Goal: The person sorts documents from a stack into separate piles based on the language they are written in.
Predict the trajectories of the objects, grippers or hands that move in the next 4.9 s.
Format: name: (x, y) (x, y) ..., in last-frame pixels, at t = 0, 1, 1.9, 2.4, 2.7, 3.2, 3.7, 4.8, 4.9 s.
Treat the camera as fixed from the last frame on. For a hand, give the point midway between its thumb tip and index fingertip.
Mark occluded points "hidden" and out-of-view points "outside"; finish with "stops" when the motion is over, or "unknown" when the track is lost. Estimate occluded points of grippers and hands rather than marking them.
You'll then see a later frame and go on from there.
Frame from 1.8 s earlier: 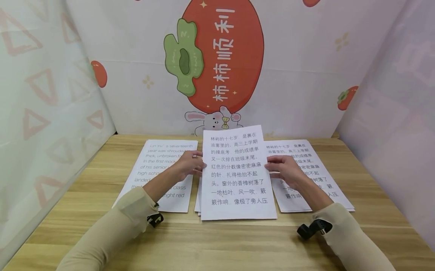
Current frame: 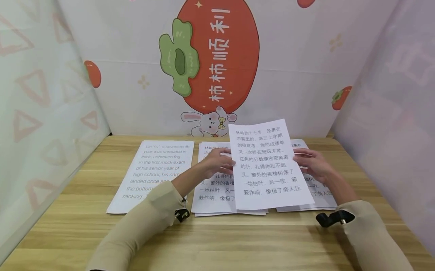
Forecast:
white sheet with Chinese text: (265, 163) (285, 167) (296, 173) stops
left hand: (235, 158) (256, 158) (268, 168) (270, 169) (267, 168) (246, 160) (222, 158) (194, 158) (194, 157)
right hand: (294, 156) (311, 156) (322, 157) (327, 158) (327, 158) (301, 158) (275, 161) (261, 164) (261, 165)

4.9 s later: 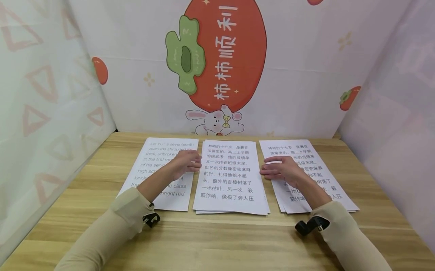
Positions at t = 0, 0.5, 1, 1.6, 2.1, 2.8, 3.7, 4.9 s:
white sheet with Chinese text: (231, 174) (231, 174) (231, 174) (231, 174) (232, 174) (233, 170) (237, 166) (252, 165)
left hand: (198, 155) (198, 153) (201, 155) (200, 156) (203, 156) (207, 161) (208, 158) (221, 158)
right hand: (266, 164) (266, 165) (265, 165) (266, 164) (267, 164) (266, 164) (266, 164) (284, 159)

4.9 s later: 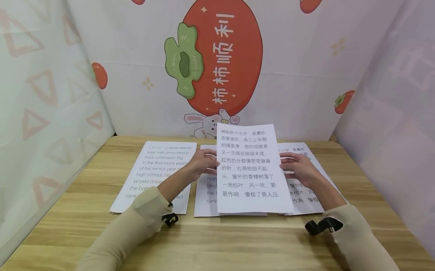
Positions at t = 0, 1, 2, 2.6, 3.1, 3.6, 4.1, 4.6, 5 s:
white sheet with Chinese text: (249, 166) (272, 165) (297, 167) (304, 175) (304, 176) (300, 176) stops
left hand: (219, 160) (242, 157) (268, 154) (280, 161) (278, 165) (278, 168) (265, 165) (244, 158) (227, 159)
right hand: (280, 161) (302, 157) unknown

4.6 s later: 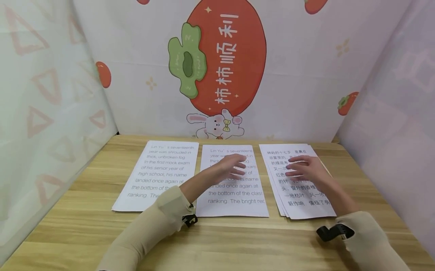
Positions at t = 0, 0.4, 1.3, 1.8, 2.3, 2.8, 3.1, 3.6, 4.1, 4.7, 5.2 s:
white sheet with English text: (231, 178) (231, 178) (231, 178) (231, 178) (231, 178) (231, 177) (233, 178) (237, 180) (239, 185) stops
left hand: (246, 159) (230, 159) (203, 158) (199, 158) (196, 156) (196, 155) (197, 154) (205, 157) (212, 165) stops
right hand: (290, 163) (276, 165) (267, 166) (267, 166) (266, 165) (267, 165) (267, 165) (264, 166) (262, 168) stops

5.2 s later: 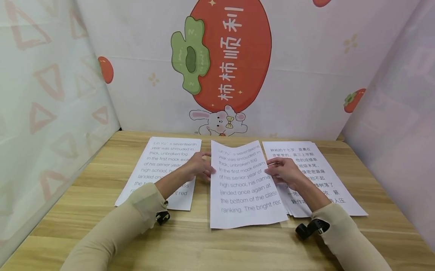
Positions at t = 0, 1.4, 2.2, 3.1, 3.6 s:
white sheet with English text: (242, 183) (216, 163) (193, 159) (180, 163) (171, 168)
left hand: (214, 164) (185, 148) (163, 144) (150, 147) (143, 150)
right hand: (266, 167) (246, 156) (225, 155) (211, 157) (203, 158)

